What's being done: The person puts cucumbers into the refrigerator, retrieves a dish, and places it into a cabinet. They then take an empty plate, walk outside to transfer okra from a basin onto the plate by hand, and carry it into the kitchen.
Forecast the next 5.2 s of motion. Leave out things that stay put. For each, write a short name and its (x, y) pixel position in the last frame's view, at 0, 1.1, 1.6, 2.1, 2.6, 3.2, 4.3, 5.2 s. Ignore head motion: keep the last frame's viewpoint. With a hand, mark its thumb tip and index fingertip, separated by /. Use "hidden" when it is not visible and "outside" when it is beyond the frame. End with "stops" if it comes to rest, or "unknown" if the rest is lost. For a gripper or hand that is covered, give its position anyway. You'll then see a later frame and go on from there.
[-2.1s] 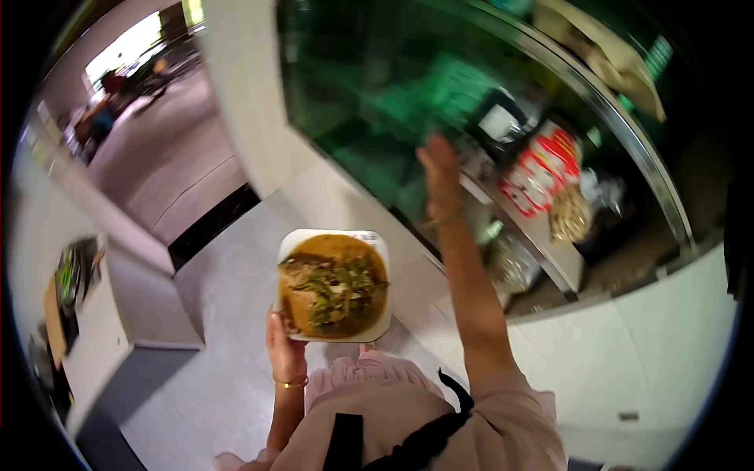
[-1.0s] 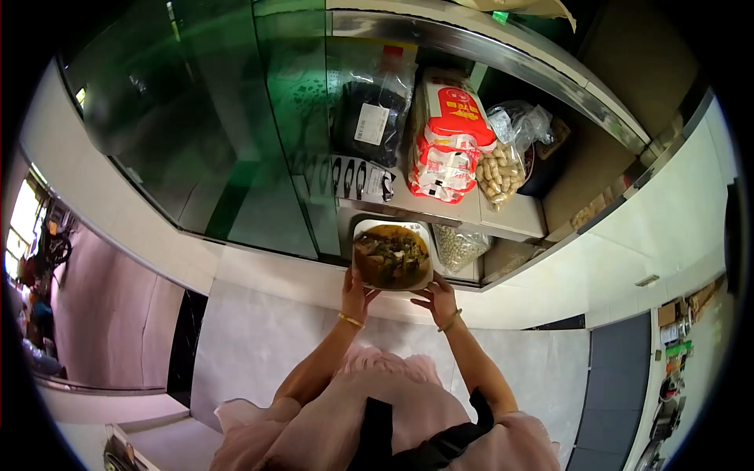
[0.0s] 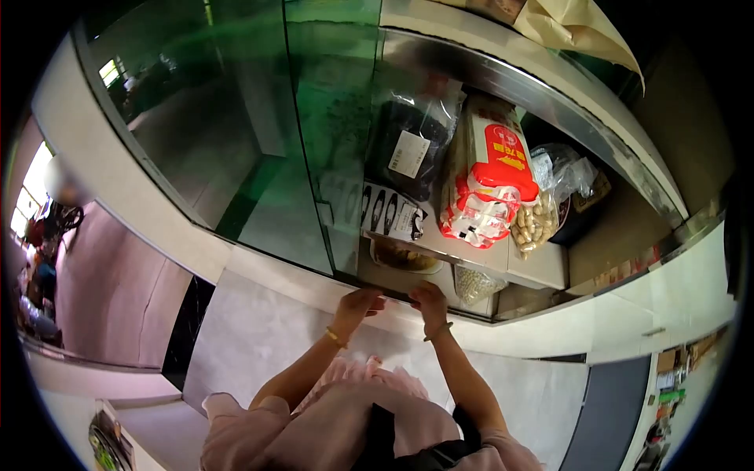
green glass sliding cabinet door: (277, 124) (379, 70) (564, 190) (582, 281) hidden hidden hidden hidden
left hand: (369, 293)/(377, 291) (392, 277)/(392, 245) (497, 311)/(505, 283) (552, 298)/(554, 274) (534, 369)/(546, 356) outside unknown
right hand: (416, 289)/(415, 281) (415, 274)/(412, 271) (497, 370)/(498, 366) (506, 444)/(504, 440) outside outside unknown

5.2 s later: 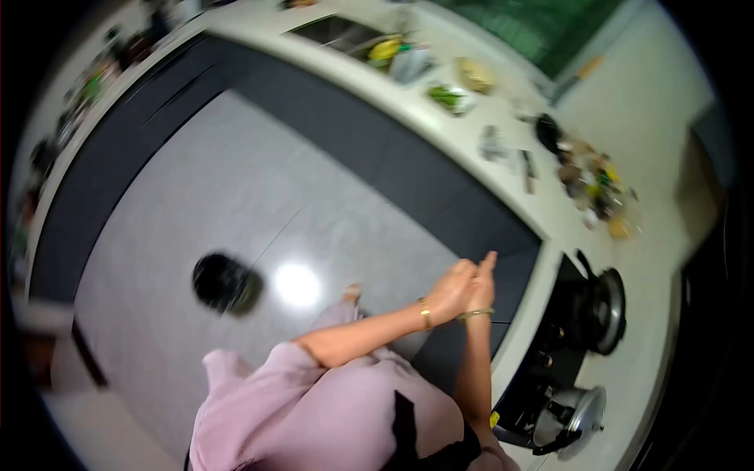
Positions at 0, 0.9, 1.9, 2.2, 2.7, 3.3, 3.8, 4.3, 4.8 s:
clear plastic food cover: (494, 146) (494, 146) (510, 132) (509, 129) (501, 116) (500, 137) (472, 123) (384, 121) (370, 102)
left hand: (479, 284)/(476, 277) (535, 156)/(534, 153) (500, 110)/(500, 115) (503, 111)/(500, 113) (496, 110)/(495, 110) (503, 128)/(497, 127) (462, 112)/(462, 116) (369, 110)/(367, 118) (329, 144)/(317, 146)
right hand: (474, 264)/(491, 253) (512, 153)/(524, 147) (531, 137)/(534, 132) (527, 130)/(528, 128) (517, 119)/(514, 115) (509, 132)/(506, 126) (492, 121)/(486, 114) (412, 113)/(408, 90) (398, 78)/(396, 78)

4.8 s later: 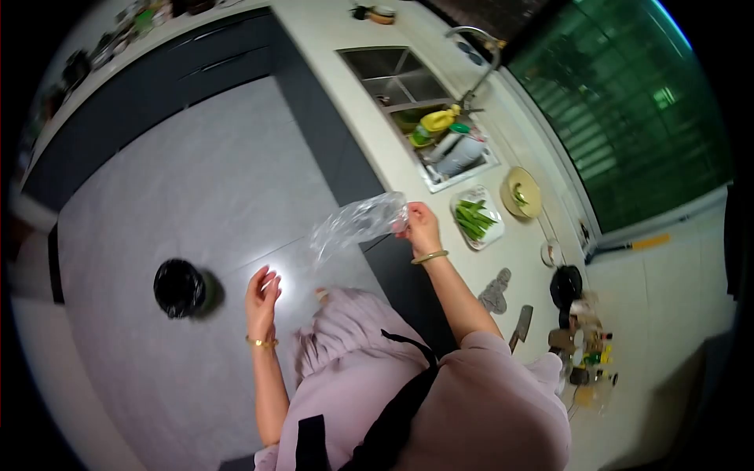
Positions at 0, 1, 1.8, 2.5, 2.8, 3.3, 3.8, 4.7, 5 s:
clear plastic food cover: (359, 224) (525, 270) stops
white square plate with printed pattern: (477, 218) (477, 218) (477, 218) (478, 218) (479, 220) (487, 252) (494, 275) (410, 407) outside
bunch of green okra: (474, 218) (474, 218) (474, 218) (478, 222) (476, 225) (483, 230) (484, 221) stops
left hand: (274, 281)/(267, 268) (225, 285)/(228, 283) (282, 235)/(282, 234) (469, 231)/(494, 216) (468, 234)/(491, 227) (478, 234)/(498, 228) (486, 228)/(504, 218) (466, 281)/(480, 280) (424, 385)/(420, 377)
right hand: (406, 209)/(404, 208) (438, 226)/(441, 224) (470, 249)/(471, 254) (472, 243)/(468, 246) (469, 244)/(469, 245) (478, 277)/(475, 277) (477, 302)/(475, 301) (366, 412)/(369, 409) (284, 463)/(288, 465)

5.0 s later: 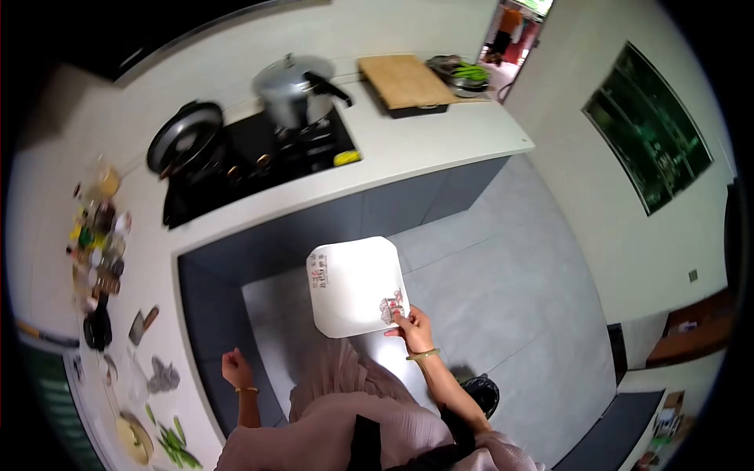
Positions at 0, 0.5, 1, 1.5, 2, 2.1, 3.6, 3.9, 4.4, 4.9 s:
white square plate with printed pattern: (357, 286) (528, 209) (584, 185) (567, 123) (560, 101) (553, 92) (453, 35) (420, 27) (375, 33) (324, 38)
left hand: (235, 349)/(237, 358) (446, 172)/(445, 178) (566, 179)/(563, 182) (552, 124)/(550, 124) (553, 105)/(549, 106) (549, 98)/(545, 98) (459, 41)/(454, 43) (427, 33)/(422, 35) (385, 35)/(383, 38) (334, 39)/(332, 43)
right hand: (395, 315)/(391, 308) (540, 243)/(538, 240) (588, 213)/(585, 211) (576, 141)/(571, 141) (583, 118)/(580, 118) (574, 102)/(571, 102) (460, 26)/(459, 28) (428, 16)/(426, 17) (364, 15)/(363, 16) (313, 21)/(313, 23)

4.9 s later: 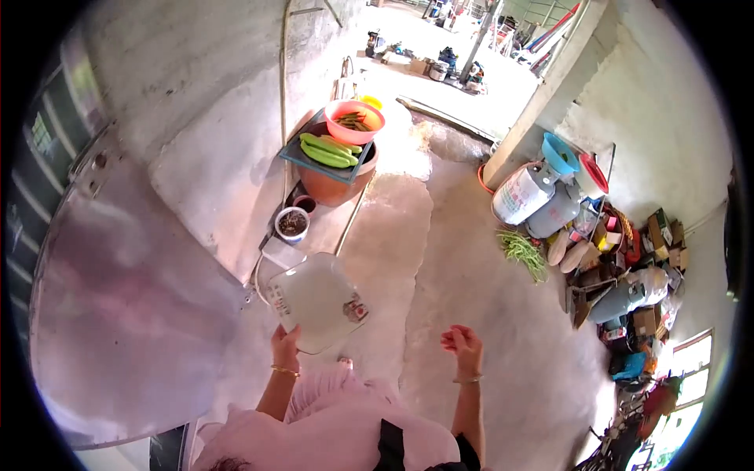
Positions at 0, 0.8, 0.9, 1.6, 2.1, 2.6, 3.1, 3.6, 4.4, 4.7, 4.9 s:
white square plate with printed pattern: (318, 303) (367, 178) (358, 175) (343, 138) (351, 145) (353, 126) stops
handful of green okra: (344, 122) (344, 122) (344, 122) (344, 122) (345, 130) (357, 96) (356, 122) (354, 125) (354, 117) stops
handful of green okra: (355, 118) (355, 118) (355, 118) (355, 118) (355, 118) (355, 118) (355, 118) (345, 125) (353, 102) (353, 114) (356, 134)
left hand: (297, 327)/(294, 318) (368, 192)/(360, 193) (360, 187)/(353, 190) (352, 139)/(345, 145) (363, 143)/(358, 150) (358, 130)/(353, 134) stops
right hand: (457, 329)/(452, 327) (445, 153)/(442, 155) (430, 145)/(428, 147) (360, 131)/(357, 123) (351, 141)/(346, 132) (360, 107)/(353, 100) (354, 117)/(352, 108) (351, 128)/(342, 117) (356, 104)/(352, 97) (360, 115)/(352, 105) (360, 102)/(358, 98)

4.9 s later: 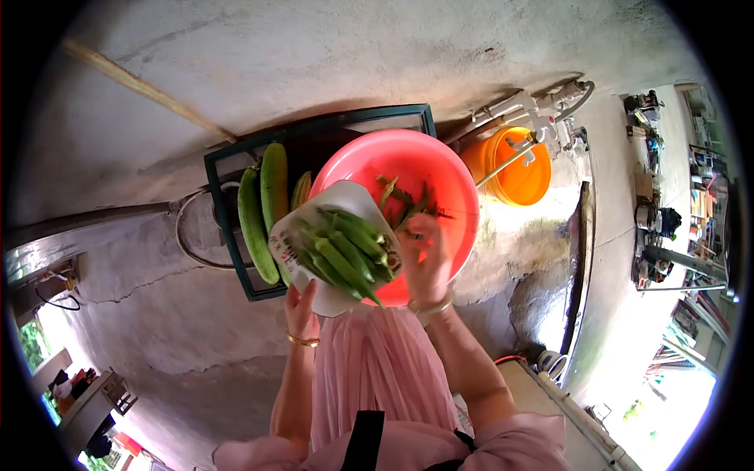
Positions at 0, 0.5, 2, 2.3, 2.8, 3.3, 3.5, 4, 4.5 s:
white square plate with printed pattern: (335, 247) (304, 258) (349, 242) (346, 239) (334, 241) (281, 258) stops
handful of green okra: (356, 245) (323, 255) (357, 243) (356, 244) (340, 246) (289, 259) stops
handful of green okra: (335, 258) (305, 269) (350, 253) (347, 253) (327, 255) (275, 270) stops
handful of green okra: (415, 207) (410, 213) (381, 211) (370, 215) (351, 221) (286, 245) stops
few green okra pods: hidden (387, 196) (387, 196) (387, 196) (387, 196) (387, 196) (393, 200) (382, 188) (356, 183)
left hand: (313, 283)/(306, 268) (286, 298)/(279, 283) (331, 274)/(326, 258) (328, 272)/(322, 259) (310, 277)/(303, 261) (262, 298)/(257, 283) stops
right hand: (398, 241)/(417, 221) (384, 235)/(434, 210) (380, 243)/(400, 195) (387, 253)/(387, 207) (374, 261)/(387, 216) (394, 234)/(418, 223) (399, 232)/(420, 228) (403, 214)/(419, 214) (377, 199)/(390, 184)

